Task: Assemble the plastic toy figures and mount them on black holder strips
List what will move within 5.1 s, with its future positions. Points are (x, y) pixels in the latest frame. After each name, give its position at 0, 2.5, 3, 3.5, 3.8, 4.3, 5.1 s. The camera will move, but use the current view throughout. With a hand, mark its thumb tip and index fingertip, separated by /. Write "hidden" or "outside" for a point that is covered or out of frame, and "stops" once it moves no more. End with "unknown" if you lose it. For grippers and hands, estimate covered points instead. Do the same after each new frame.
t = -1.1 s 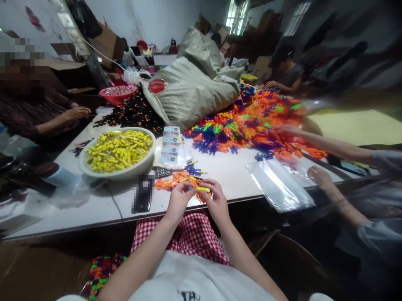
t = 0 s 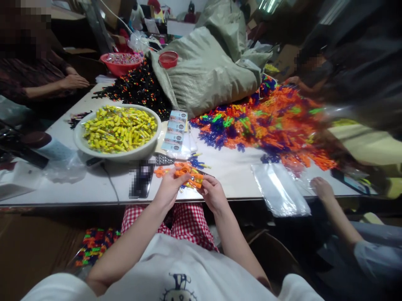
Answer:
green plastic figure: hidden (228, 114) (183, 164) (188, 180) (191, 183) (190, 189) (191, 163)
yellow pen insert: hidden hidden (191, 173) (197, 185) (207, 179) (198, 189) hidden
right hand: (201, 180)/(200, 178) (223, 120)/(226, 120) (183, 189)/(181, 176) (204, 181)/(202, 180) (216, 176)/(213, 176) (205, 184)/(203, 184) (195, 167)/(198, 162)

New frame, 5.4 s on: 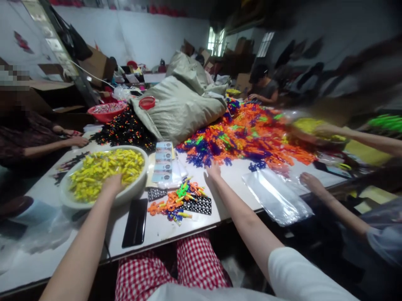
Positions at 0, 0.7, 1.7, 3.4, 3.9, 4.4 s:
blue plastic figure: (208, 162) hidden (174, 208) (173, 209) (174, 197) (174, 197)
yellow pen insert: hidden (116, 173) (180, 220) (180, 201) hidden hidden
orange plastic figure: hidden hidden (212, 176) (212, 176) (219, 174) (227, 197)
left hand: (124, 183)/(121, 175) (120, 172)/(117, 173) (173, 204)/(169, 193) (161, 196)/(160, 192) (134, 185)/(128, 179) unknown

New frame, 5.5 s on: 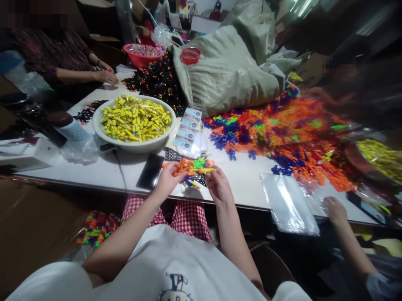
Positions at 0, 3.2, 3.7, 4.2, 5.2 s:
blue plastic figure: hidden (231, 146) (228, 166) (231, 169) (230, 176)
right hand: (212, 168)/(213, 166) (230, 150)/(233, 146) (223, 169)/(226, 162) (235, 166)/(237, 159) (225, 181)/(229, 180)

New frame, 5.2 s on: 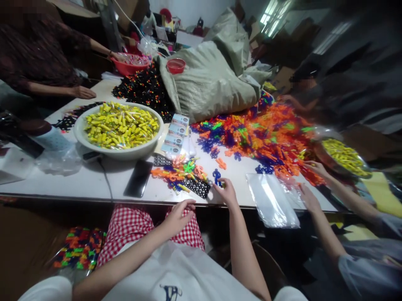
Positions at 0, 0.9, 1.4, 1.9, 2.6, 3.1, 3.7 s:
blue plastic figure: (217, 177) hidden hidden (121, 221) (148, 223) (148, 222) (153, 208)
yellow pen insert: hidden (184, 204) (170, 222) (152, 246) (164, 233) (165, 229) (168, 220)
right hand: (213, 183)/(217, 181) (184, 191)/(178, 196) unknown

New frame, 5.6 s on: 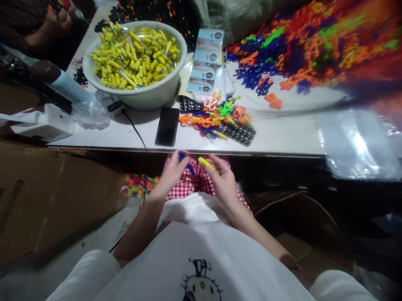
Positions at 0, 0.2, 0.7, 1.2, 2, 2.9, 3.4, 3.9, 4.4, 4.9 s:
blue plastic figure: (185, 161) (187, 157) (188, 161) (193, 166) (189, 165) hidden hidden hidden hidden hidden
orange plastic figure: (273, 101) (273, 101) (273, 101) (273, 101) (273, 101) (271, 111) (278, 128) (237, 147) (204, 148) (198, 156)
yellow pen insert: hidden hidden hidden hidden hidden hidden (137, 63) (235, 143) (213, 159) (228, 153)
left hand: (188, 156)/(187, 153) (189, 159)/(184, 146) (190, 158)/(183, 150) (196, 162)/(192, 154) (193, 164)/(189, 157) unknown
right hand: (206, 166)/(209, 155) (209, 167)/(209, 160) (209, 167)/(209, 163) (204, 169)/(203, 166) (205, 170)/(205, 165) (268, 117)/(267, 115) (293, 127)/(291, 124) (246, 143)/(238, 137) (216, 158)/(211, 155) (227, 155)/(231, 150)

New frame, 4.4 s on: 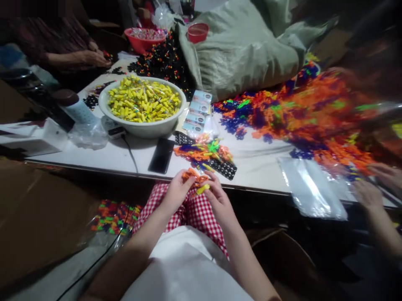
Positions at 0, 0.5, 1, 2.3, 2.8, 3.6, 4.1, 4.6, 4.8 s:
orange plastic figure: (195, 178) (189, 185) (184, 182) (200, 197) (201, 194) (197, 143) (197, 143) (197, 143) hidden
yellow pen insert: (203, 189) (216, 185) (216, 184) (205, 198) (205, 195) hidden hidden hidden hidden
blue plastic figure: hidden hidden hidden hidden (240, 132) (240, 132) (241, 140) (259, 184) (245, 188)
yellow pen insert: hidden hidden hidden hidden hidden hidden hidden (150, 105) (200, 154)
left hand: (195, 176)/(195, 174) (194, 182)/(185, 169) (190, 185)/(183, 176) (192, 207)/(202, 208) (196, 202)/(205, 204) (162, 119)/(160, 122) (156, 117)/(155, 107) (159, 103)/(154, 104) (203, 166)/(204, 163)
right hand: (206, 189)/(201, 185) (215, 187)/(218, 182) (220, 183)/(219, 181) (210, 196)/(209, 197) (210, 193)/(209, 196) (253, 136)/(264, 132) (236, 149)/(238, 140) (258, 190)/(257, 182) (252, 186)/(248, 177)

